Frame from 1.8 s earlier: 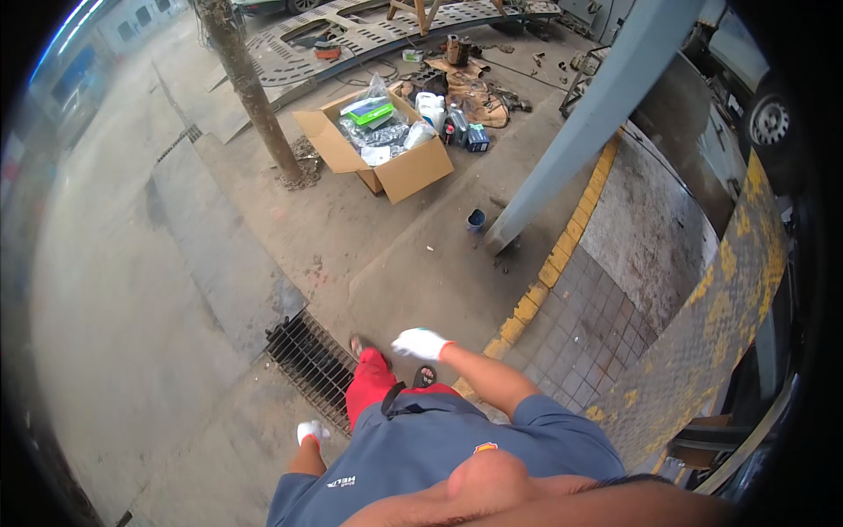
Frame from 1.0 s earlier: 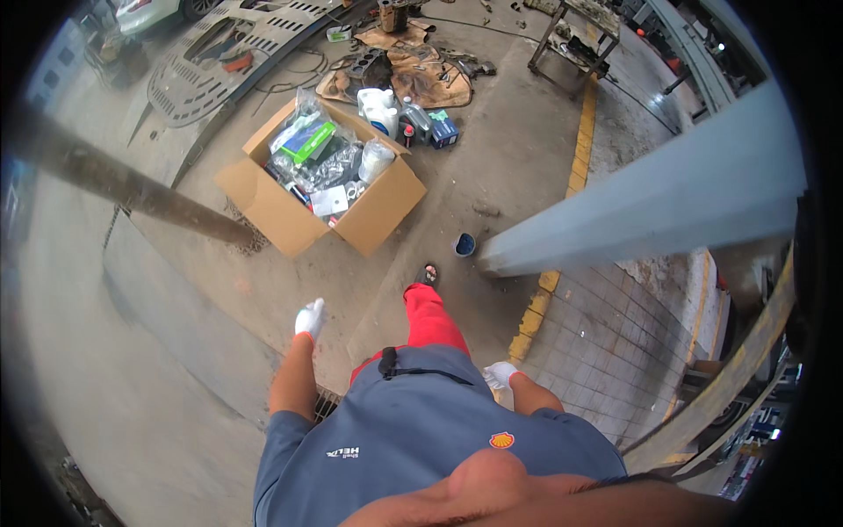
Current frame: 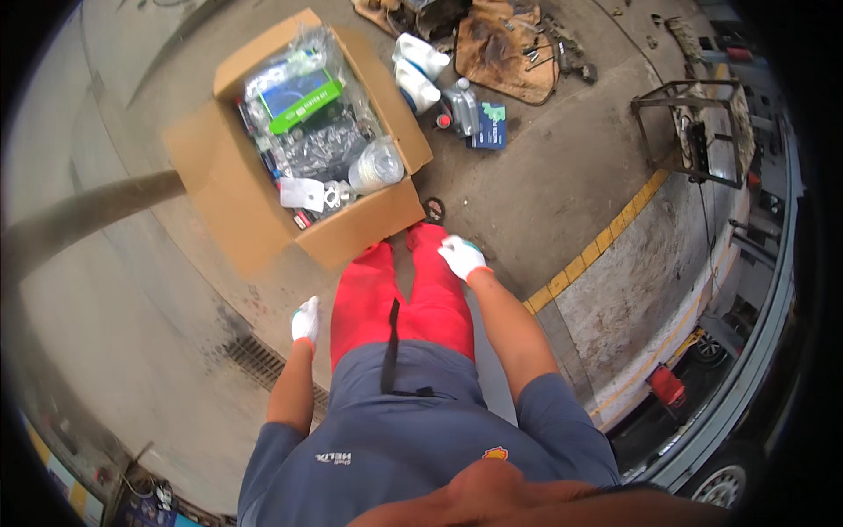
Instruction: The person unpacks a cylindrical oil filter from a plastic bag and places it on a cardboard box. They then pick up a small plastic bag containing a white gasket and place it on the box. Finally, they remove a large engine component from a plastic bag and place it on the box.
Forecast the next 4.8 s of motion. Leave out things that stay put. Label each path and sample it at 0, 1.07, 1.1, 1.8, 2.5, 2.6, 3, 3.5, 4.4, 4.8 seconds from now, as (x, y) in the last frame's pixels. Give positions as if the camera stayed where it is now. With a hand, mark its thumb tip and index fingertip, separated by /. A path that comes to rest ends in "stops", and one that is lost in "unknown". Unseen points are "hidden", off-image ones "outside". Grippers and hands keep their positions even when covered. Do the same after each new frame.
cylindrical metal mesh filter: (375, 167) (375, 168) (374, 169) (369, 173) (379, 172) (390, 183) (432, 228) (549, 248) (687, 252) (705, 237)
clear plastic bag: (381, 162) (407, 186) (406, 187) (364, 182) (356, 194) (364, 198) (410, 219) (505, 233) (677, 183) (707, 186)
left hand: (312, 298)/(316, 307) (365, 263)/(371, 269) (369, 256)/(374, 263) (372, 258)/(370, 256) (339, 226)/(341, 219) (345, 228)/(346, 221) (374, 232)/(378, 217) (482, 215)/(491, 199) (688, 164)/(689, 164) (717, 177)/(708, 180)
right hand: (440, 247)/(445, 242) (434, 216)/(434, 212) (432, 214)/(432, 211) (380, 183)/(379, 146) (385, 185)/(386, 142) (394, 190)/(403, 148) (461, 236)/(468, 212) (581, 267)/(581, 239) (694, 284)/(693, 261) (706, 264)/(703, 247)

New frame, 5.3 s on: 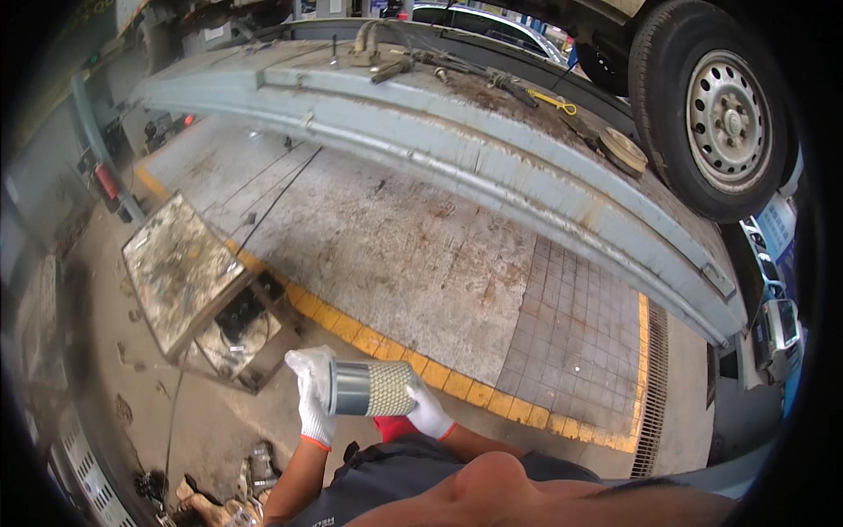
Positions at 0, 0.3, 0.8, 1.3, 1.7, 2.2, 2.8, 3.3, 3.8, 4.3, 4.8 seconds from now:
cylindrical metal mesh filter: (371, 389) (376, 331) (399, 335) (344, 307) (329, 308) (338, 300) (355, 300) (361, 297) (359, 281) (366, 283) (370, 293)
clear plastic bag: (311, 370) (326, 312) (366, 321) (343, 272) (351, 259) (362, 247) (378, 239) (375, 235) (378, 221) (389, 227) (390, 243)
left hand: (305, 378)/(308, 363) (328, 318)/(325, 310) (388, 337)/(399, 336) (350, 277)/(361, 281) (334, 272)/(346, 271) (353, 256)/(360, 264) (370, 249)/(375, 256) (351, 227)/(371, 233) (351, 233)/(355, 230) (367, 244)/(371, 248) (365, 258)/(369, 267)
right hand: (408, 386)/(397, 367) (409, 336)/(415, 316) (409, 336)/(428, 317) (359, 321)/(363, 295) (356, 298)/(356, 289) (372, 269)/(376, 259) (399, 244)/(398, 250) (396, 252)/(389, 254) (393, 245)/(393, 253) (395, 244)/(402, 250) (400, 259)/(407, 267)

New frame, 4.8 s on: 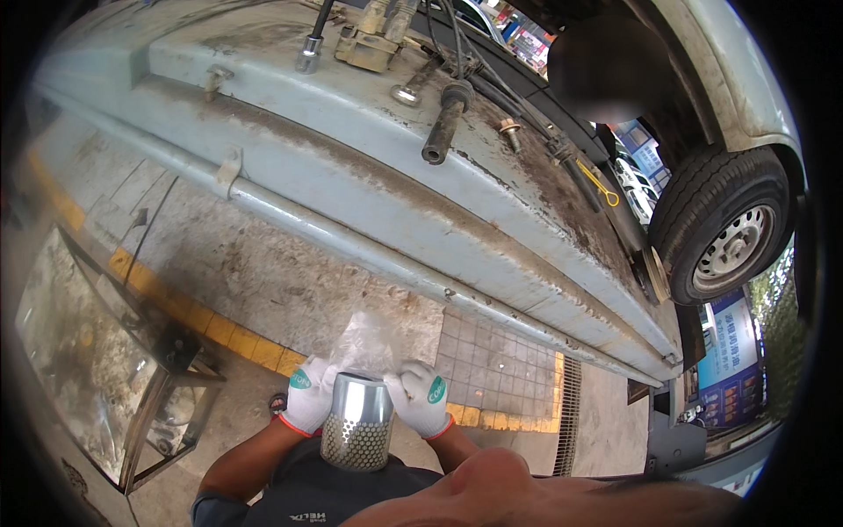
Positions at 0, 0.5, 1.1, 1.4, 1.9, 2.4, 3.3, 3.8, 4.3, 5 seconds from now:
cylindrical metal mesh filter: (357, 422) (355, 415) (360, 416) (351, 411) (346, 412) (347, 413) (350, 408) (360, 404) (303, 401) (302, 410)
clear plastic bag: (365, 345) (365, 338) (364, 343) (356, 335) (344, 333) (344, 332) (354, 330) (373, 330) (344, 352) (330, 369)
left hand: (334, 367)/(337, 373) (332, 367)/(337, 363) (336, 376)/(341, 373) (336, 375)/(333, 349) (309, 364)/(319, 345) (309, 367)/(308, 344) (319, 378)/(316, 354) (339, 371)/(346, 348) (307, 365)/(310, 351) (309, 374)/(299, 364)
right hand: (388, 378)/(397, 384) (391, 369)/(393, 375) (405, 363)/(409, 376) (400, 357)/(399, 366) (388, 352)/(392, 355) (390, 357)/(383, 351) (394, 376)/(390, 366) (405, 378)/(407, 371) (355, 405)/(357, 404) (346, 397)/(351, 405)

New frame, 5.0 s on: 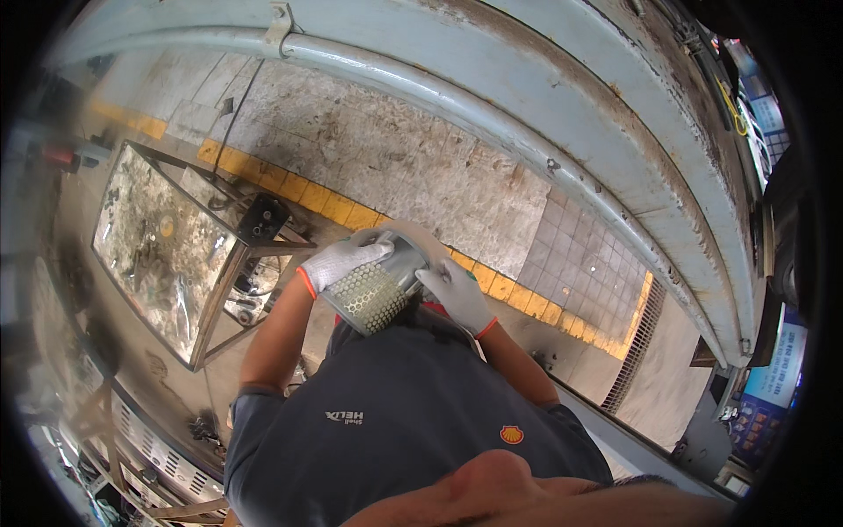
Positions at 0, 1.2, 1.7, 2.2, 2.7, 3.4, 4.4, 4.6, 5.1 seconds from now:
cylindrical metal mesh filter: (377, 285) (366, 285) (363, 287) (355, 289) (383, 258) (386, 289) (395, 274) (382, 283) (388, 287)
clear plastic bag: (412, 242) (406, 230) (400, 224) (388, 220) (385, 169) (384, 190) (411, 182) (406, 187) (418, 189)
left hand: (388, 246)/(381, 235) (378, 240)/(363, 224) (361, 247)/(364, 238) (342, 256)/(357, 251) (350, 232)/(371, 214) (353, 246)/(355, 243) (349, 230)/(399, 232) (350, 229)/(394, 231) (370, 236)/(416, 239)
right hand: (424, 275)/(428, 283) (398, 260)/(411, 265) (381, 262)/(397, 263) (377, 264)/(380, 256) (420, 223)/(422, 205) (414, 247)/(418, 243) (416, 239)/(417, 233) (426, 247)/(434, 215) (449, 249)/(454, 239)

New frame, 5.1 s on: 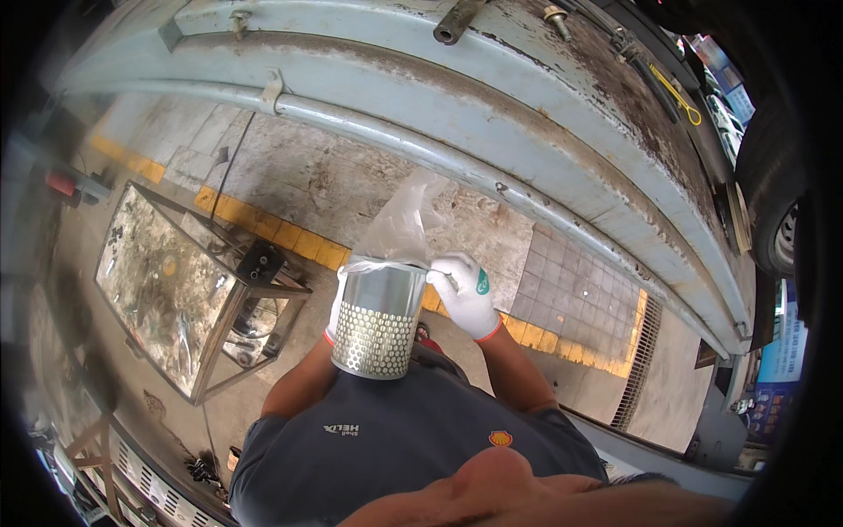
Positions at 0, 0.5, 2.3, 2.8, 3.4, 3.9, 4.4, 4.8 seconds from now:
cylindrical metal mesh filter: (378, 318) (372, 314) (413, 298) (418, 306) (416, 303) (414, 299) (415, 310) (410, 308)
clear plastic bag: (400, 227) (392, 230) (397, 252) (399, 258) (437, 231) (434, 235) (413, 278) (408, 299)
left hand: (359, 271)/(402, 273) (347, 282)/(384, 274) (368, 277)/(369, 286) (380, 282)/(373, 287) (388, 275)/(404, 278) (386, 268)/(395, 268) (380, 292)/(379, 302) (380, 294)/(382, 308)
right hand: (431, 278)/(434, 269) (415, 311)/(418, 304) (433, 260)/(437, 257) (443, 282)/(445, 283) (442, 290)/(443, 283) (437, 290)/(438, 284) (444, 294)/(443, 299) (438, 303)/(434, 311)

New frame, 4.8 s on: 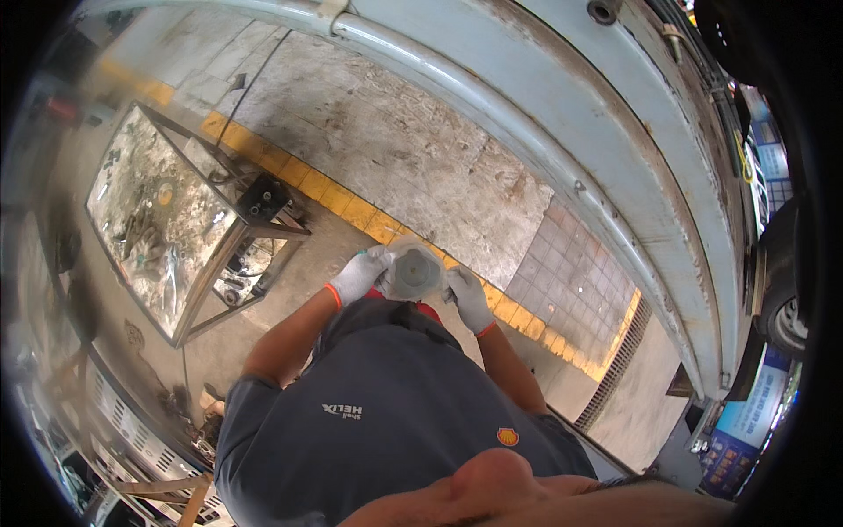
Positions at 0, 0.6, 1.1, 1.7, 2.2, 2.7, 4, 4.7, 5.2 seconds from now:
cylindrical metal mesh filter: (415, 271) (370, 268) (361, 359) (400, 422) (363, 420) stops
clear plastic bag: (415, 262) (369, 265) (359, 358) (399, 424) (361, 421) stops
left hand: (392, 255)/(392, 269) (360, 318)/(372, 322) (365, 425)/(374, 418) (414, 477)/(417, 474) (453, 456)/(452, 452) (464, 461)/(463, 455) (520, 424)/(519, 418) (510, 495)/(512, 489) (502, 493)/(504, 487)
right hand: (451, 275)/(444, 283) (417, 283)/(416, 288) (443, 281)/(446, 277) (384, 363)/(387, 356) (356, 402)/(358, 398) (344, 421)/(345, 417) (427, 469)/(416, 463) (424, 481)/(425, 477) (457, 469)/(461, 468)

